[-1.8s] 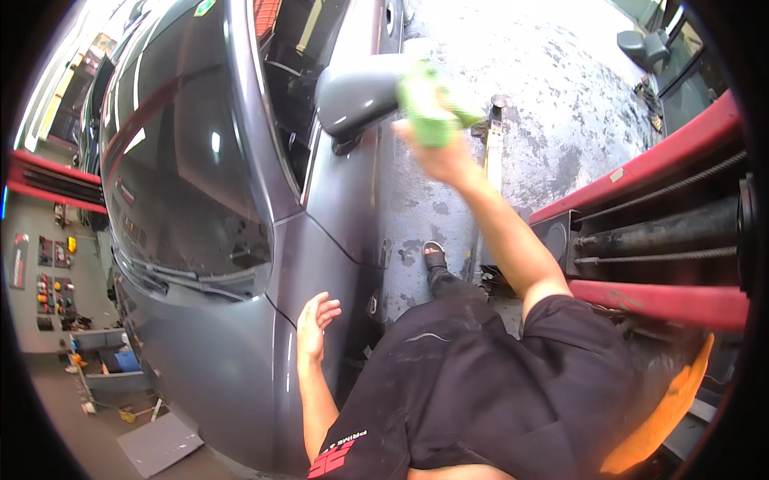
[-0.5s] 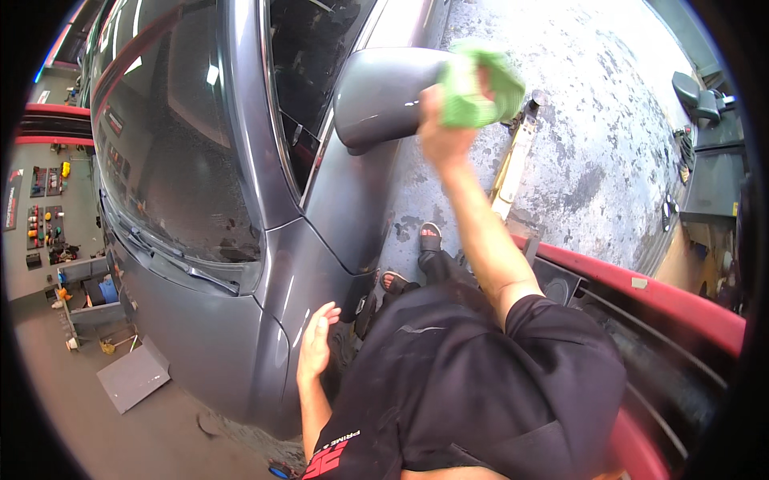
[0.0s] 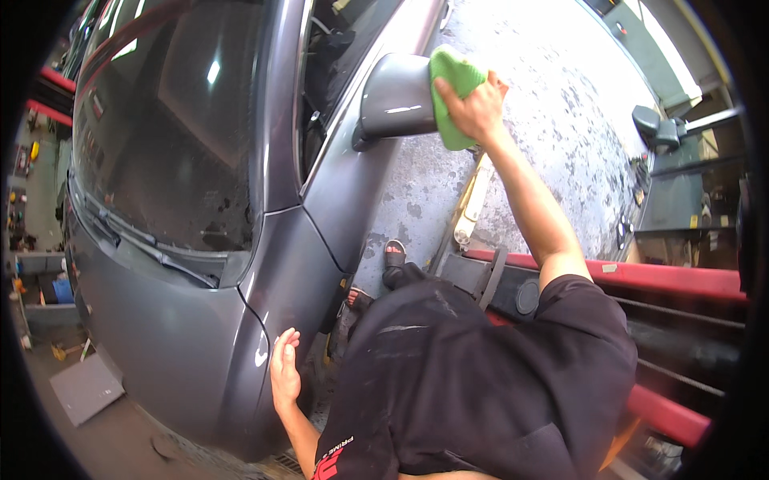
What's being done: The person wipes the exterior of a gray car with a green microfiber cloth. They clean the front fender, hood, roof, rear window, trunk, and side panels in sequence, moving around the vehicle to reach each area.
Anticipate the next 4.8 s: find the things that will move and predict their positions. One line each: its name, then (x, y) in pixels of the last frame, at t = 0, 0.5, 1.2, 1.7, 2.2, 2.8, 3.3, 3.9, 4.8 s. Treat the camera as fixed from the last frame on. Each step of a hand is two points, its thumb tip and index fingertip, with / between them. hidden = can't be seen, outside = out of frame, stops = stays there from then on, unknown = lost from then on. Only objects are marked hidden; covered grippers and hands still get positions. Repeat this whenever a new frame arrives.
green microfiber cloth: (457, 95) (460, 115) (403, 78) (384, 96) (458, 167) (390, 168) (279, 81) (290, 88) (269, 252)
left hand: (287, 344)/(290, 329) (302, 329)/(300, 312) (306, 311)/(329, 280) (320, 336)/(339, 311) (300, 338)/(320, 320) (327, 354)/(327, 333) (311, 365)/(303, 343) (288, 375)/(279, 355) (305, 366)/(298, 347)
right hand: (432, 82)/(446, 58) (439, 136)/(438, 97) (358, 79)/(373, 68) (379, 154)/(377, 142) (466, 136)/(458, 148) (368, 154)/(387, 132) (248, 105)/(242, 67) (276, 113)/(257, 81) (275, 291)/(243, 269)

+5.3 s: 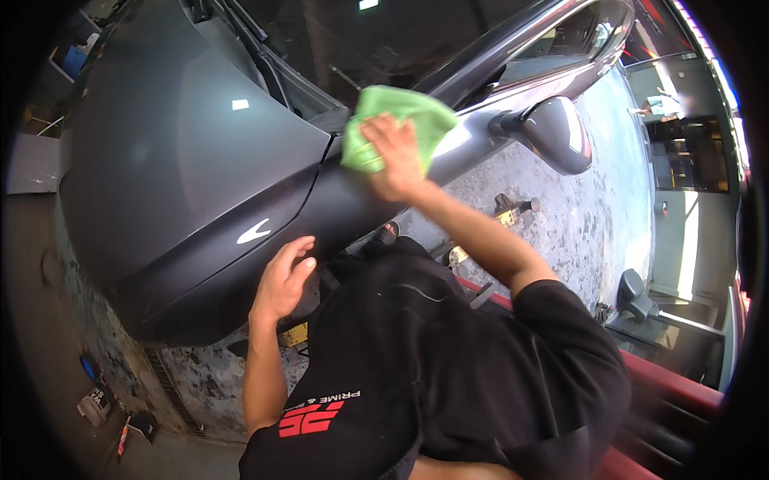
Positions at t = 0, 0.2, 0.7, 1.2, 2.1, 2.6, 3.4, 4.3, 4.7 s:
green microfiber cloth: (395, 130) (391, 130) (437, 103) (468, 79) (438, 102) (408, 192) (377, 113) (474, 25) outside
left hand: (313, 260)/(312, 238) (334, 261)/(335, 236) (319, 267)/(322, 241) (316, 263)/(313, 239) (316, 261)/(312, 240) (350, 235)/(321, 178) (409, 140)/(410, 105) (487, 61)/(497, 27) (552, 7)/outside
right hand: (373, 169)/(361, 127) (377, 167)/(362, 133) (423, 135)/(413, 101) (449, 107)/(449, 82) (433, 119)/(419, 98) (430, 192)/(416, 184) (467, 221)/(466, 223) (483, 255)/(480, 261) (499, 219)/(495, 221)

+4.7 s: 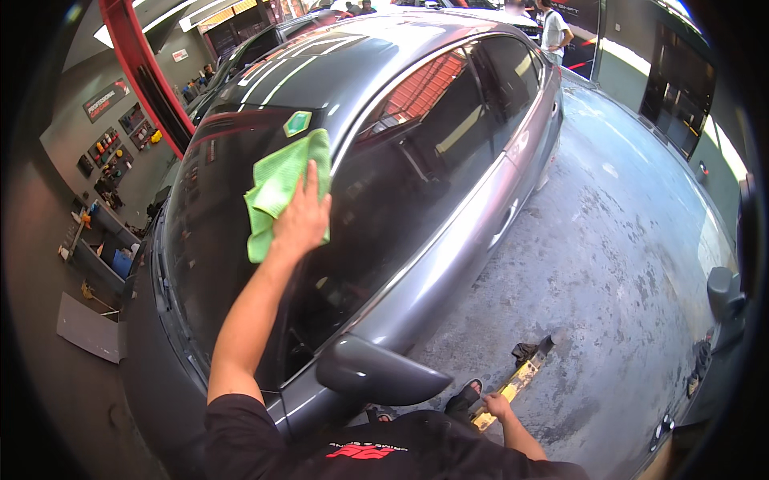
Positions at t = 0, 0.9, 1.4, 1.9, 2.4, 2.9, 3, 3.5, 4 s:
green microfiber cloth: (288, 192) (296, 184) (325, 113) (352, 82) (325, 110) (283, 96) (307, 98) (260, 103) (278, 96)
left hand: (327, 199)/(307, 163) (322, 178)/(293, 152) (356, 114)/(326, 89) (382, 64)/(350, 57) (344, 88)/(309, 89) (309, 69)/(285, 73) (332, 75)/(310, 72) (277, 82)/(263, 82) (292, 91)/(289, 86)
right hand: (485, 397)/(484, 399) (550, 339)/(547, 342) (530, 249)/(528, 252) (524, 233)/(524, 239) (481, 63)/(466, 65) (388, 31)/(390, 18) (392, 31)/(394, 21) (402, 32)/(401, 28) (406, 34)/(406, 31)

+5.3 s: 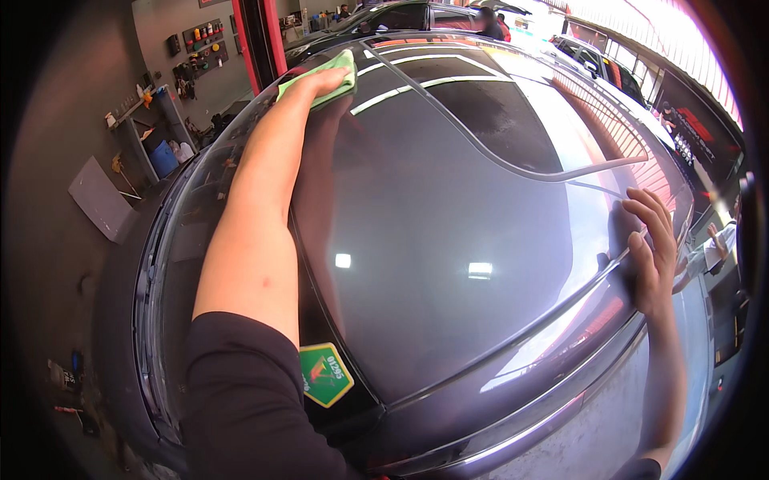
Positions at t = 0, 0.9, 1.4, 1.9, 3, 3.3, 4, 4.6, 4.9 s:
green microfiber cloth: (322, 82) (450, 163) (474, 263) (378, 115) (319, 124) (460, 311) (591, 210) (449, 304) (612, 248)
left hand: (349, 66)/(343, 73) (480, 174)/(476, 134) (498, 320)/(520, 253) (427, 110)/(394, 98) (330, 124)/(316, 104) (463, 373)/(463, 279) outside outside unknown
right hand: (634, 238)/(630, 204) (621, 233)/(630, 190) (646, 222)/(650, 175) (646, 216)/(648, 172) (644, 217)/(648, 171) (639, 232)/(648, 170) (597, 216)/(581, 173) (427, 374)/(413, 326) (591, 253)/(596, 202)

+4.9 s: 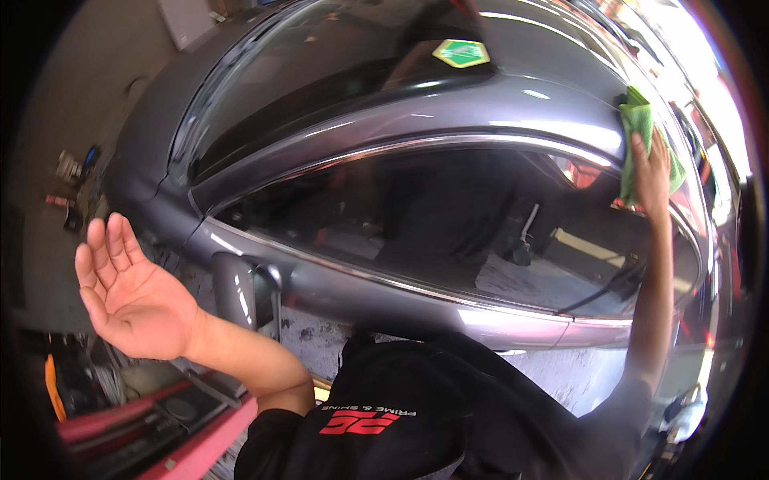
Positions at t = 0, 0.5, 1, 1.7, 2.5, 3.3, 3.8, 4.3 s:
green microfiber cloth: (646, 150) (245, 156) (230, 170) (216, 168) (573, 118) (629, 135) (582, 80) (679, 185)
left hand: (87, 300)/(82, 239) (310, 358)/(321, 331) (331, 366)/(326, 341) (352, 370)/(358, 342) (379, 134)/(396, 104) (441, 53)/(415, 14) (442, 52)/(415, 13) (451, 62)/(424, 15)
right hand: (632, 135)/(642, 118) (267, 195)/(229, 188) (237, 191)/(217, 181) (228, 209)/(203, 189) (514, 137)/(540, 74) (613, 134)/(613, 102) (565, 76)/(554, 53) (680, 165)/(676, 166)

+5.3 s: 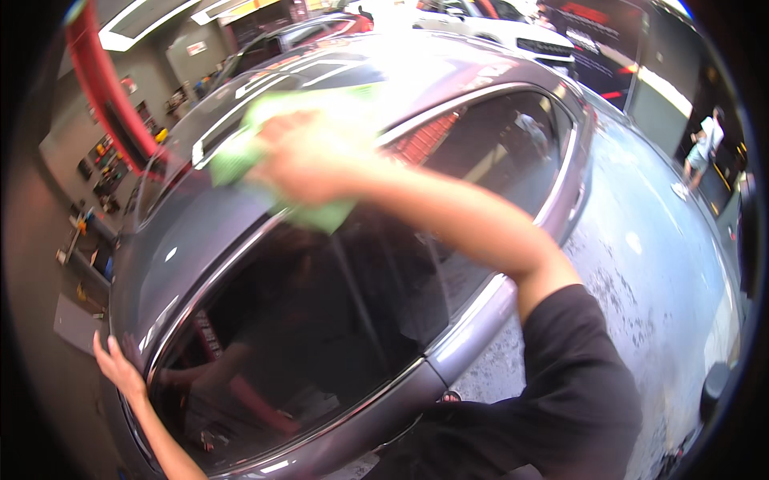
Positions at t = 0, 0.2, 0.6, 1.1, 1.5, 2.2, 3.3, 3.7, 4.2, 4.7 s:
green microfiber cloth: (303, 150) (332, 130) (347, 111) (396, 71) (420, 67) (500, 69) (472, 75) (503, 77) (384, 95) (481, 70)
left hand: (108, 339)/(96, 331) (106, 342)/(93, 334) (110, 341)/(97, 331) (141, 295)/(117, 254) (273, 144)/(226, 133) (229, 174)/(197, 160) (231, 174)/(201, 153) (248, 171)/(213, 151) (242, 165)/(210, 145) (284, 138)/(240, 111)
right hand: (264, 178)/(273, 143) (300, 153)/(300, 113) (314, 115)/(325, 91) (362, 66)/(375, 79) (412, 64)/(397, 52) (494, 71)/(480, 53) (458, 78)/(456, 57) (493, 67)/(491, 56) (376, 116)/(371, 107) (474, 69)/(465, 61)

